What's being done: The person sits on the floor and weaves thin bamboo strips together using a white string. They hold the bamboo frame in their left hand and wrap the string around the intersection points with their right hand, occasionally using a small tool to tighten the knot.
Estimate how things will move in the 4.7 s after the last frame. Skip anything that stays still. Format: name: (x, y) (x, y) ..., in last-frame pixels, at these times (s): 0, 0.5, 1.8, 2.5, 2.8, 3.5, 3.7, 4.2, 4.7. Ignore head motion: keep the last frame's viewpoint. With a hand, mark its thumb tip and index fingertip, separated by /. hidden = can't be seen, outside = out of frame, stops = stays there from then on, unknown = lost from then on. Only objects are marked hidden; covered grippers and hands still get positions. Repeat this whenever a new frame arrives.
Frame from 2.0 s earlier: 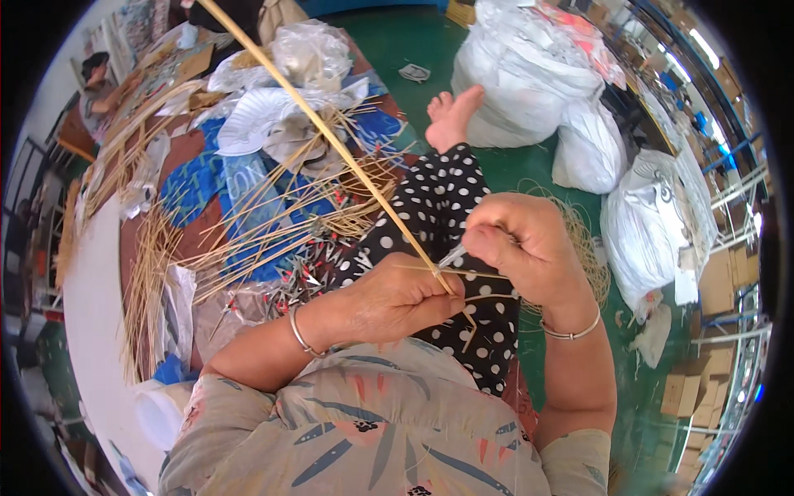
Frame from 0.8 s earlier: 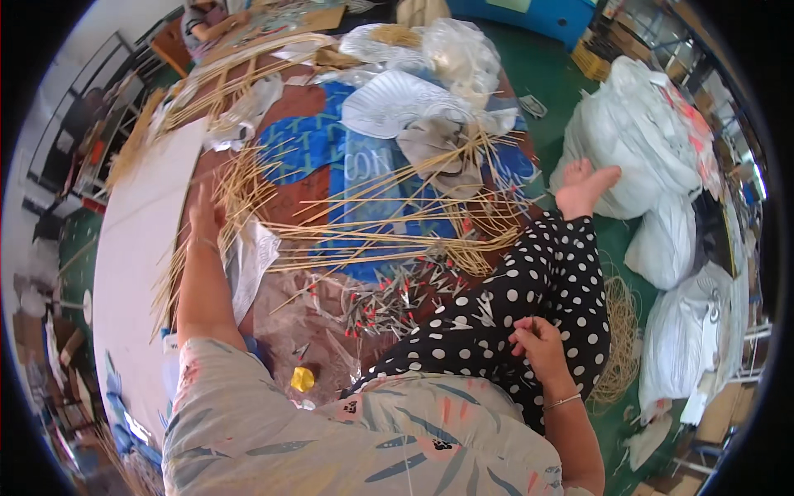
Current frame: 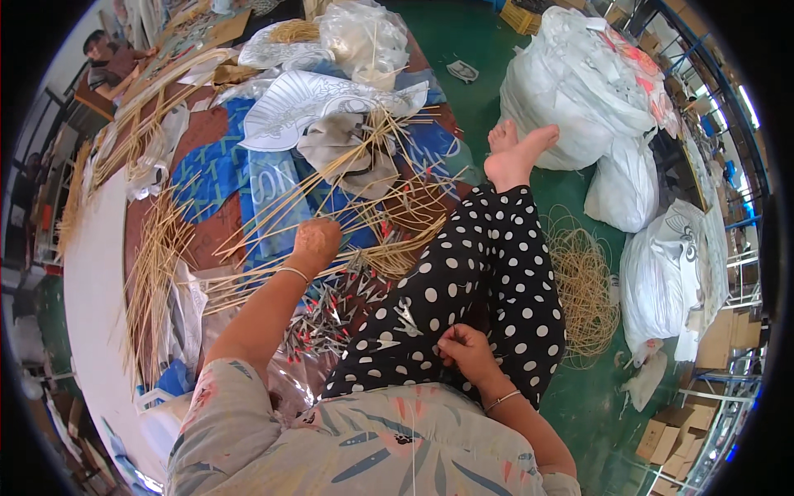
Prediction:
bamboo strip frame: hidden (351, 178) (561, 363) (594, 366) (595, 357) (594, 353) (573, 374) (582, 386) (557, 416)
purple-handled thread snips: hidden hidden (604, 384) (610, 397) (610, 389) (595, 391) (585, 399) (581, 414) (644, 411)
red-tipped metal clip: hidden hidden (610, 352) (636, 358) (634, 351) (629, 337) (615, 342) (597, 379) (572, 420)
silver metal clip: hidden hidden (533, 378) (578, 377) (584, 365) (574, 374) (561, 396) (589, 364) (574, 398)
left hand: (332, 237)/(331, 233) (350, 213)/(347, 214) (397, 348)/(401, 346) (567, 412)/(562, 365) (578, 390)/(568, 358) (565, 366)/(571, 332) (556, 386)/(591, 352) (554, 406)/(553, 404) (536, 429)/(524, 425)
right hand: (440, 343)/(440, 344) (438, 343)/(437, 344) (603, 375)/(600, 350) (632, 376)/(617, 361) (629, 371)/(614, 352) (627, 356)/(606, 342) (615, 359)/(589, 354) (591, 399)/(570, 405) (619, 399)/(639, 381)

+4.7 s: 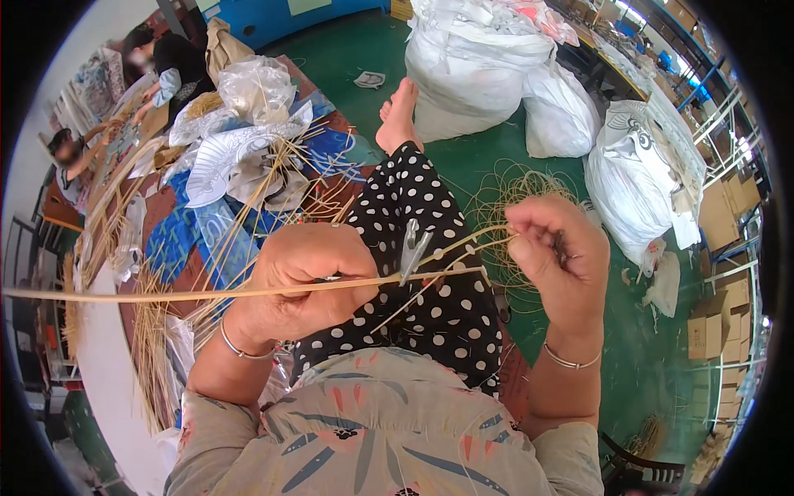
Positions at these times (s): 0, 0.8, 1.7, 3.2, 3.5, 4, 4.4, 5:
bamboo strip frame: (403, 278) (410, 269) (403, 271) (361, 398) (397, 385) (401, 382) (396, 287) (443, 271)
purple-handled thread snips: (560, 248) (545, 240) hidden (445, 415) (421, 318) (407, 323) (506, 331) (505, 349)
white string: hidden hidden hidden (408, 445) (401, 424) (401, 434) (404, 388) (493, 310)
red-tipped metal clip: (433, 280) (454, 281) hidden (411, 328) hidden hidden hidden hidden
silver metal clip: (412, 252) (418, 242) (416, 245) hidden (426, 380) (431, 371) (413, 270) (439, 245)
left hand: (377, 294)/(363, 293) (397, 283)/(390, 278) (402, 294)/(393, 291) (375, 372)/(388, 357) (385, 389)/(390, 381) (385, 378)/(398, 364) (389, 298)/(383, 280) (425, 308)/(420, 278)
right hand: (509, 247)/(519, 215) (510, 230)/(512, 237) (497, 490)/(460, 487) (426, 345)/(424, 343) (413, 372)/(409, 367) (397, 356)/(386, 353) (475, 298)/(498, 296) (528, 386)/(462, 403)

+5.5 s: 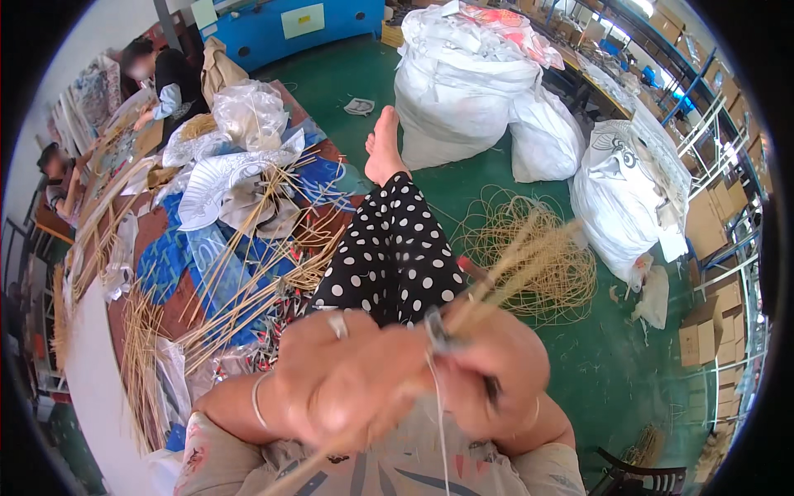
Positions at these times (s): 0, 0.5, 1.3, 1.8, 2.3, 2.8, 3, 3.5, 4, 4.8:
bamboo strip frame: (440, 335) (401, 284) (409, 279) (390, 293) (415, 299) (410, 292) (397, 284) (402, 309) (404, 315) (360, 288)
purple-handled thread snips: (491, 387) (453, 410) (423, 400) (412, 396) (448, 310) (438, 306) (495, 293) (531, 290) (535, 283) hidden
white string: (440, 415) (424, 350) (423, 388) (399, 404) (412, 412) (417, 406) (415, 429) (408, 484) stops
red-tipped metal clip: hidden hidden hidden (423, 277) (458, 279) (453, 307) (450, 317) (445, 340) (441, 343) (402, 306)
silver metal clip: (437, 330) (399, 258) (405, 262) (382, 265) (405, 271) (400, 264) (384, 257) (408, 277) (390, 274) (310, 253)
left hand: (419, 363)/(417, 349) (388, 300)/(389, 294) (398, 318)/(404, 306) (392, 321)/(380, 291) (405, 329)/(408, 291) (403, 318)/(400, 283) (388, 308)/(388, 281) (382, 312)/(387, 294) (426, 340)/(431, 320) (382, 307)/(386, 290)
right hand: (422, 356)/(437, 348) (416, 435)/(416, 417) (405, 312)/(414, 309) (395, 418)/(385, 416) (438, 323)/(470, 297) (420, 316)/(444, 294) (465, 301)/(493, 271) (495, 283)/(487, 290) (497, 278)/(488, 284) (392, 325)/(387, 301)

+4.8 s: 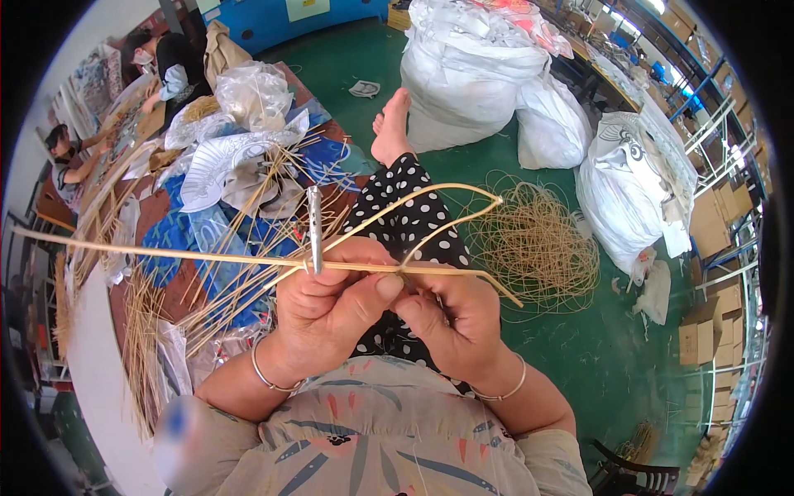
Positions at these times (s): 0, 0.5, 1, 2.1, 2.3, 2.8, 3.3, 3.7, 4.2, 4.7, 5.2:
bamboo strip frame: (366, 267) (342, 270) (332, 293) (310, 302) (293, 280) (321, 255) (359, 204) (371, 227) (434, 283) (444, 298) (440, 301)
purple-handled thread snips: hidden hidden (426, 313) (413, 314) (407, 314) (447, 294) (458, 282) (520, 264) (499, 261) (512, 268) (512, 269)
red-tipped metal clip: (409, 285) (386, 289) (384, 309) (367, 312) (335, 295) (349, 289) (365, 250) (345, 256) (374, 298) (389, 310) (384, 316)
silver metal clip: (315, 229) (293, 234) (279, 255) (258, 271) (232, 251) (294, 211) (350, 139) (398, 166) hidden hidden hidden
left hand: (388, 286)/(394, 269) (365, 295)/(368, 270) (361, 316)/(367, 289) (332, 311)/(343, 301) (308, 289)/(314, 268) (337, 272)/(350, 258) (359, 274)/(379, 232) (356, 273)/(364, 263) (375, 315)/(371, 303) (382, 333)/(364, 313) (376, 339)/(352, 319)
right hand: (398, 305)/(393, 280) (394, 310)/(373, 285) (384, 325)/(368, 304) (371, 334)/(354, 310) (381, 322)/(375, 303) (412, 291)/(419, 289) (422, 276)/(417, 280) (489, 247)/(483, 235) (473, 261)/(458, 248) (487, 266)/(469, 259) (478, 275)/(466, 265)

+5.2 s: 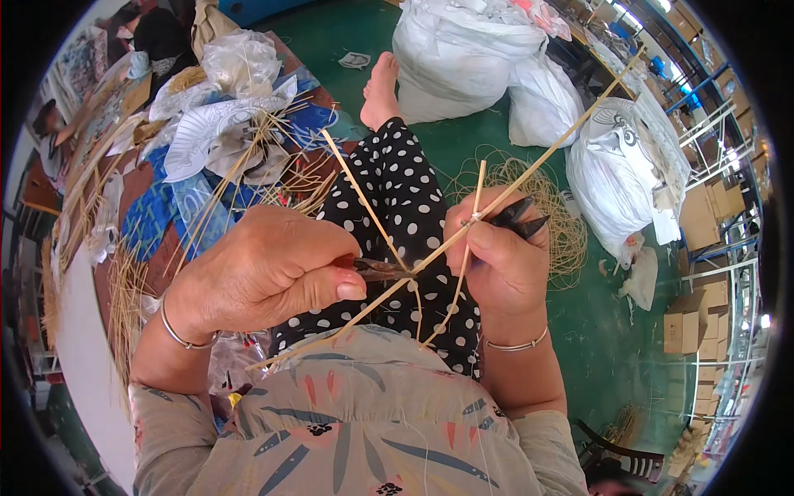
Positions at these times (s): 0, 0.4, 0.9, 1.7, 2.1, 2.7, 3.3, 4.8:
bamboo strip frame: (434, 254) (431, 252) (423, 237) (369, 286) (392, 263) (393, 244) (397, 268) (398, 271)
purple-handled thread snips: (511, 223) (510, 224) (498, 221) (451, 247) (472, 219) (486, 224) (515, 161) (571, 182)
red-tipped metal clip: (372, 269) (361, 262) (355, 241) (366, 274) (389, 227) (395, 207) (407, 229) (412, 234)
silver metal clip: hidden hidden (472, 223) (401, 304) (410, 292) (411, 264) (409, 292) (405, 290)
left hand: (364, 294)/(338, 273) (356, 288)/(343, 262) (357, 263)/(344, 236) (366, 268)/(346, 262) (365, 225)/(367, 225) (382, 264)/(386, 249) (388, 283)/(389, 273) (383, 285)/(387, 275)
right hand: (474, 227)/(461, 218) (475, 229)/(463, 214) (490, 221)/(460, 182) (417, 270)/(411, 254) (433, 219)/(427, 231) (440, 219)/(436, 223) (476, 187)/(457, 166) (513, 198)/(492, 167)

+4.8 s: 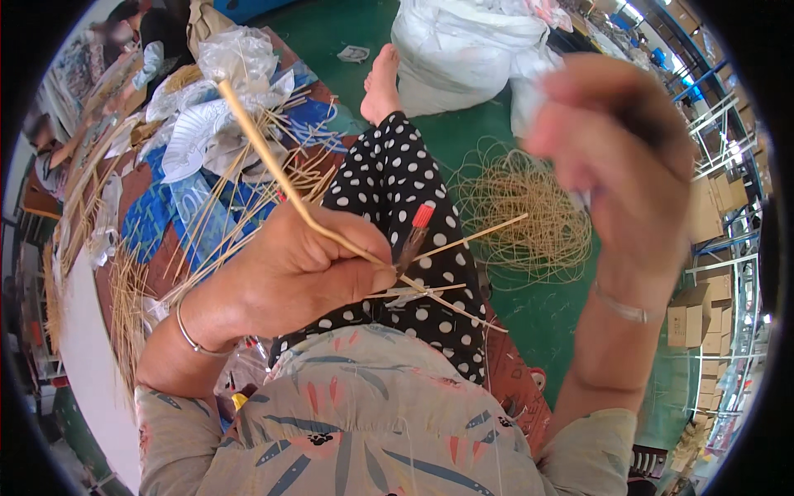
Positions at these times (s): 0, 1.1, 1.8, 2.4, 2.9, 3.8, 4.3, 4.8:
bamboo strip frame: (399, 275) (428, 281) (422, 278) (423, 297) (408, 414) (424, 326) (111, 254) (476, 193)
purple-handled thread snips: (589, 186) (605, 210) (499, 345) (461, 378) (498, 354) hidden hidden (549, 360)
white string: (413, 459) (446, 401) (437, 387) (414, 402) (447, 425) (431, 419) (496, 365) (595, 243)
red-tipped metal clip: (414, 236) (444, 236) (437, 250) (446, 279) (449, 286) (454, 299) (57, 235) (442, 166)
silver metal clip: (407, 295) hidden hidden (403, 270) hidden hidden hidden hidden
left hand: (384, 290)/(389, 280) (406, 310)/(425, 289) (401, 294)/(415, 268) (379, 320)/(406, 303) (401, 362)/(406, 341) (405, 339)/(419, 324) (118, 255)/(145, 259) (426, 239)/(442, 214)
right hand: (525, 203)/(501, 167) (585, 173)/(573, 172) (422, 311)/(436, 299) (454, 336)/(452, 332) (473, 351)/(480, 327) (530, 192)/(515, 189) outside (536, 313)/(503, 357)

